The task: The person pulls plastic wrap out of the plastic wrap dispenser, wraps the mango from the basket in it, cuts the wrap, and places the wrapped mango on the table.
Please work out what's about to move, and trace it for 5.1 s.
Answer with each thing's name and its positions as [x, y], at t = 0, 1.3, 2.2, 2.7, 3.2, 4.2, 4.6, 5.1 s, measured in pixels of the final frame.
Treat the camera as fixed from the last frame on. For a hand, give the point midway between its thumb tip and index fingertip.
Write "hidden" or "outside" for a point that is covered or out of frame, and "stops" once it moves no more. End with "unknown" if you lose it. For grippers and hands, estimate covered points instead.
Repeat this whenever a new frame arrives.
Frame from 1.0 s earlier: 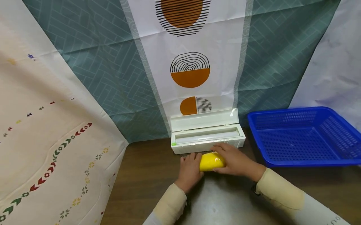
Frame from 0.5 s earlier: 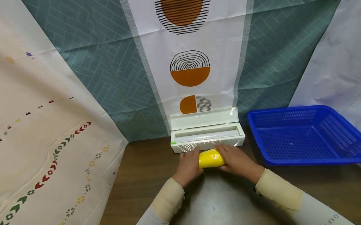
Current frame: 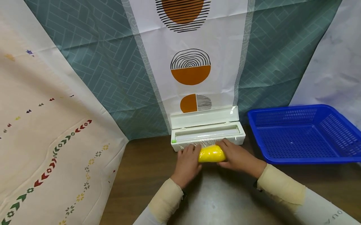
yellow mango: [212, 154] [210, 138] [206, 122] [204, 119] [203, 116] [206, 122] [210, 138] [213, 157]
clear plastic wrap sheet: [208, 142] hidden [207, 136] [206, 133] [205, 130] [206, 137] [208, 139] [209, 143]
left hand: [199, 156] [196, 141] [192, 126] [190, 123] [188, 120] [189, 127] [191, 143] [195, 161]
right hand: [215, 154] [217, 136] [211, 122] [211, 118] [210, 116] [215, 122] [218, 137] [221, 157]

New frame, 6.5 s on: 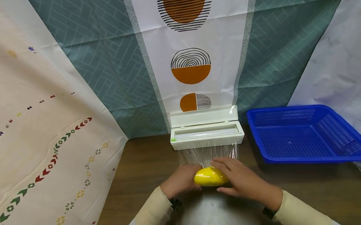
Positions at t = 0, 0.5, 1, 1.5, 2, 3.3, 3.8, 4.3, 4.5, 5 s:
yellow mango: [212, 176] [208, 175] [208, 173] [212, 171] [212, 169] [210, 162] [209, 161] [210, 157] stops
clear plastic wrap sheet: [209, 154] [209, 153] [210, 154] [209, 150] [209, 150] [209, 147] [209, 146] [209, 144] stops
left hand: [199, 182] [198, 183] [194, 178] [211, 168] [207, 167] [200, 164] [200, 161] [201, 158] stops
right hand: [213, 177] [210, 179] [211, 175] [212, 171] [213, 169] [210, 165] [212, 162] [213, 159] [213, 158] [214, 156]

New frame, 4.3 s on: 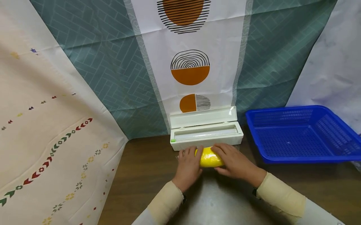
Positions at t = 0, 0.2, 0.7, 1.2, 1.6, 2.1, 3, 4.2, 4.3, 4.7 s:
yellow mango: [210, 157] [210, 157] [210, 156] [210, 154] [209, 147] [208, 136] [207, 123] [210, 129] [211, 132] [212, 146]
clear plastic wrap sheet: [208, 144] [208, 144] [208, 143] [207, 141] [208, 136] [208, 136] [207, 136] hidden hidden [208, 132]
left hand: [200, 158] [199, 158] [200, 158] [198, 157] [197, 148] [193, 137] [192, 124] [195, 130] [195, 133] [197, 147]
right hand: [212, 159] [212, 158] [214, 156] [216, 154] [215, 147] [215, 135] [213, 122] [218, 129] [219, 131] [220, 145]

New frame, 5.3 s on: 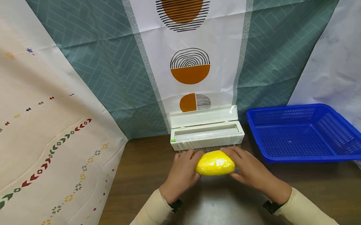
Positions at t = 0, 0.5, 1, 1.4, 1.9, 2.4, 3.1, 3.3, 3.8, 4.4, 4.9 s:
yellow mango: [215, 163] [215, 172] [215, 173] [214, 173] [212, 172] [212, 168] [210, 160] [210, 159] [209, 155] [209, 152] [208, 150]
clear plastic wrap sheet: [209, 146] [209, 152] [208, 152] [208, 153] [209, 153] [209, 150] [209, 146] [209, 145] [208, 143] stops
left hand: [201, 165] [202, 173] [203, 175] [203, 175] [206, 173] [207, 170] [205, 159] [205, 158] [204, 153] [203, 150] [200, 149]
right hand: [224, 162] [223, 170] [220, 173] [217, 174] [214, 173] [212, 167] [212, 156] [211, 155] [210, 152] stops

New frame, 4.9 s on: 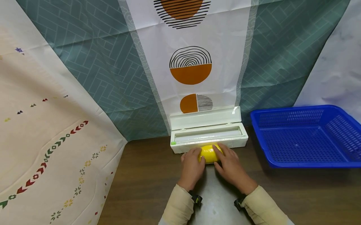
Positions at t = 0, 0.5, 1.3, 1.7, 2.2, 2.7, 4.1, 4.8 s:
left hand: [201, 153] [200, 153] [178, 144] [171, 144] [174, 141] stops
right hand: [212, 155] [212, 155] [210, 152] [196, 154] [182, 147] [171, 144] stops

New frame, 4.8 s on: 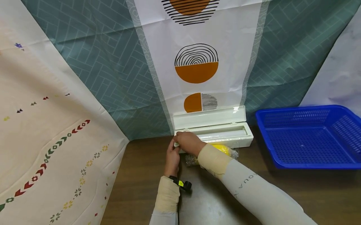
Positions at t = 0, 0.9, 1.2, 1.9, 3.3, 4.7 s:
small green slide cutter: [177, 142] [178, 142] [178, 142] [180, 141] [185, 141] [188, 141]
right hand: [177, 144] [177, 143] [178, 143] [180, 143] [184, 143] [186, 142]

